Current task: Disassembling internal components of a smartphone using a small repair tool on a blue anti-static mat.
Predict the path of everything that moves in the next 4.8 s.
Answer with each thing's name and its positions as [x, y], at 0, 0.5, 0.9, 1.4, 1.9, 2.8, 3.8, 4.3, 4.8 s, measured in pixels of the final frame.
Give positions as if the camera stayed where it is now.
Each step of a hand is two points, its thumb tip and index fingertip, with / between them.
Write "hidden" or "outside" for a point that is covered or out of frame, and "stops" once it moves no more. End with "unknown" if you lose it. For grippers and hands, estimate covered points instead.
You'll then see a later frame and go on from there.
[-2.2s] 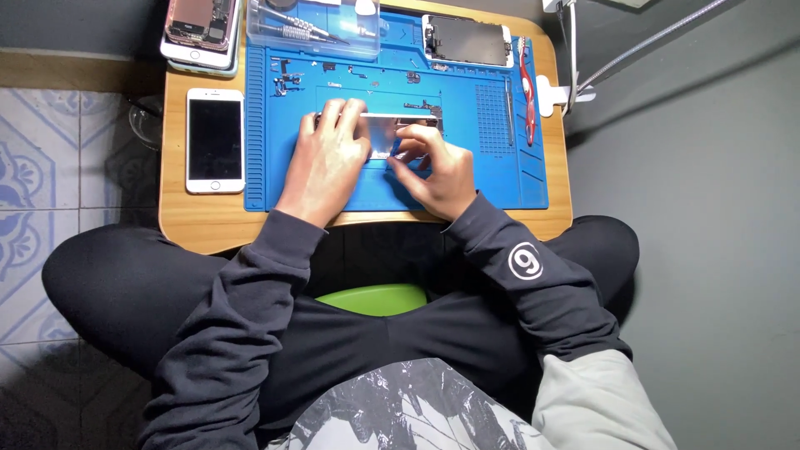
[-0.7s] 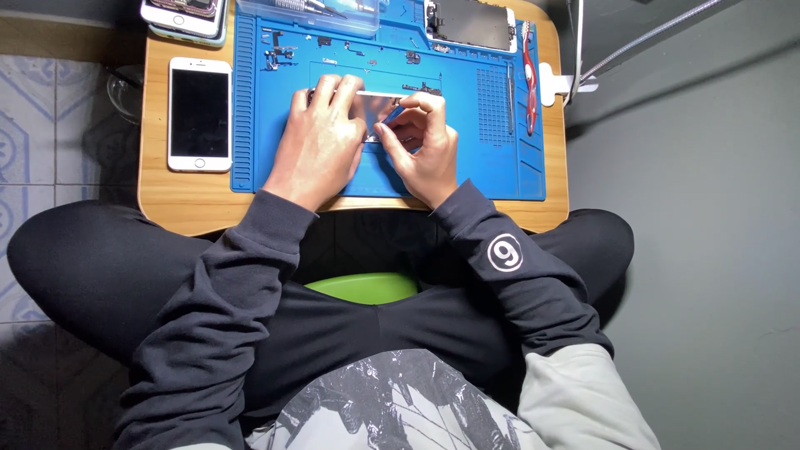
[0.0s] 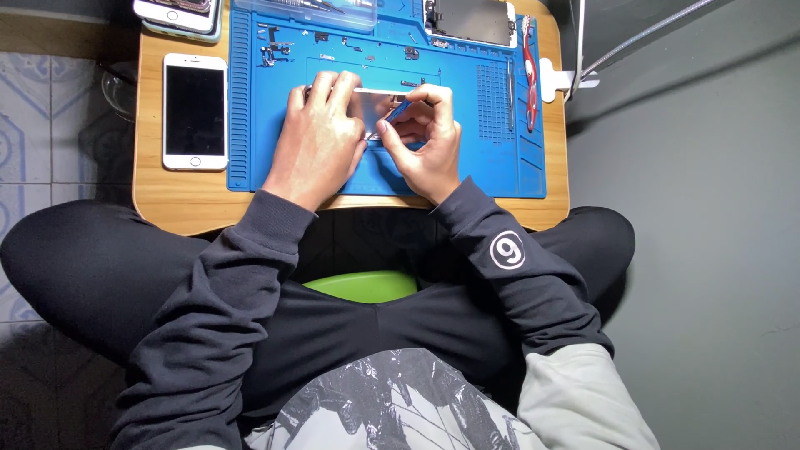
small blue screwdriver: [395, 112] [395, 113] [397, 112] [397, 111] [398, 111] [390, 114] [375, 107] stops
right hand: [380, 124]/[409, 101] [380, 123]/[409, 101] [382, 121]/[412, 99] [381, 123]/[410, 101] [381, 121]/[412, 100] [377, 123]/[404, 106] [372, 112]/[381, 92] [367, 92]/[382, 95] [367, 93]/[378, 89]

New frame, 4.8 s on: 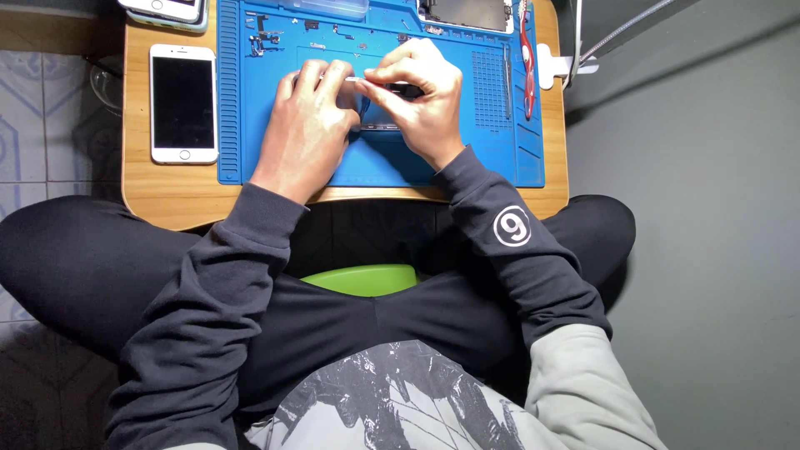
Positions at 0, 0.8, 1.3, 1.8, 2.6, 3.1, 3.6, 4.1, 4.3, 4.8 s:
left hand: [351, 124]/[346, 128] [349, 121]/[343, 130] [350, 121]/[347, 129] [347, 118]/[341, 124] [339, 115]/[338, 110] [342, 110]/[336, 116] [363, 138]/[349, 127] stops
right hand: [357, 81]/[368, 77] [360, 86]/[362, 76] [357, 86]/[361, 79] [358, 92]/[360, 85] [360, 98]/[364, 87] [382, 93]/[388, 78] stops

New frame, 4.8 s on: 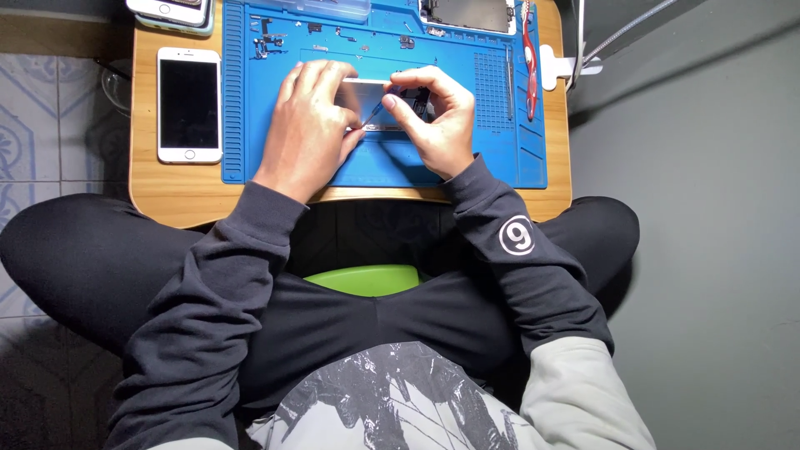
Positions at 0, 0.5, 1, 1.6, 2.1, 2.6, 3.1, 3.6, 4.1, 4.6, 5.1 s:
small blue screwdriver: [378, 108] [376, 109] [376, 109] [376, 107] [376, 109] [376, 109] [376, 108] [375, 108] [375, 109] [367, 106] [362, 103]
left hand: [366, 134]/[351, 130] [363, 132]/[348, 131] [362, 130]/[348, 132] [360, 126]/[349, 130] [361, 127]/[349, 130] [358, 129]/[344, 124] [351, 118]/[340, 126] stops
right hand: [385, 96]/[393, 82] [385, 96]/[393, 81] [385, 96]/[393, 79] [384, 97]/[392, 81] [384, 97]/[392, 80] [384, 97]/[392, 82] [380, 100]/[386, 89] [378, 102]/[384, 90] [378, 103]/[385, 91] [359, 96]/[372, 81] [360, 84]/[367, 81]

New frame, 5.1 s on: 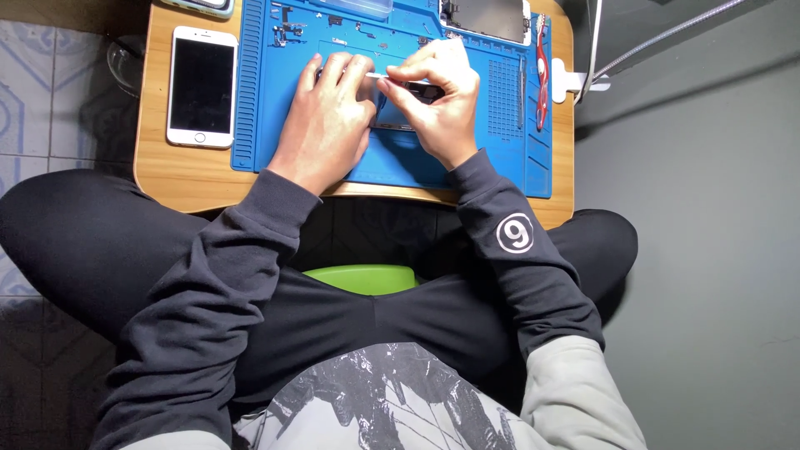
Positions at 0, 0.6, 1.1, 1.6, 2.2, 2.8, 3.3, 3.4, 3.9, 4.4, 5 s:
right hand: [381, 77]/[389, 75] [383, 81]/[385, 75] [382, 81]/[384, 74] [384, 82]/[384, 73] [380, 87]/[385, 79] [381, 87]/[386, 83] [386, 90]/[390, 86] [387, 90]/[391, 86] [385, 92]/[394, 86] [391, 93]/[401, 88] [390, 89]/[403, 88]

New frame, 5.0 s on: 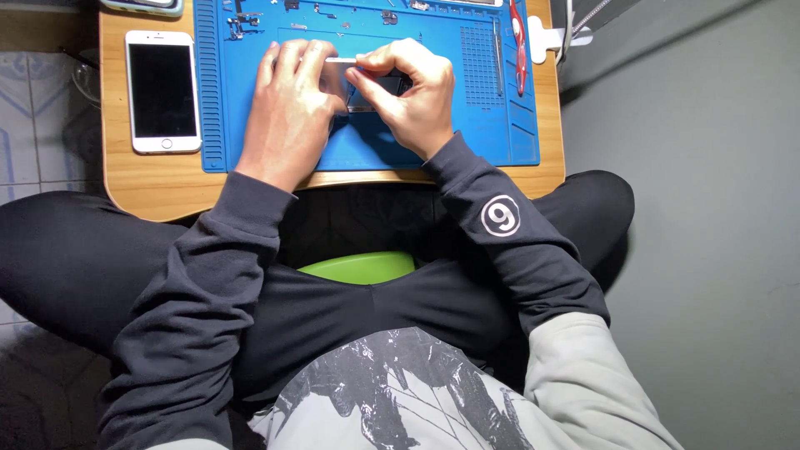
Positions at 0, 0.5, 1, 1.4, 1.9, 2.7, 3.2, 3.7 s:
small blue screwdriver: [354, 87] [355, 74] [375, 82] [390, 87] [406, 94] stops
left hand: [346, 106]/[332, 102] [332, 102]/[333, 105] [310, 101]/[334, 71] [319, 102]/[339, 64] [320, 103]/[343, 44] [322, 102]/[344, 46] [333, 99]/[324, 108] [326, 98]/[323, 107]
right hand: [352, 71]/[366, 69] [355, 74]/[365, 52] [380, 98]/[365, 96] [356, 116]/[349, 111] [359, 121]/[345, 108] [359, 124]/[345, 109] [360, 125]/[344, 113] [363, 119]/[350, 108]

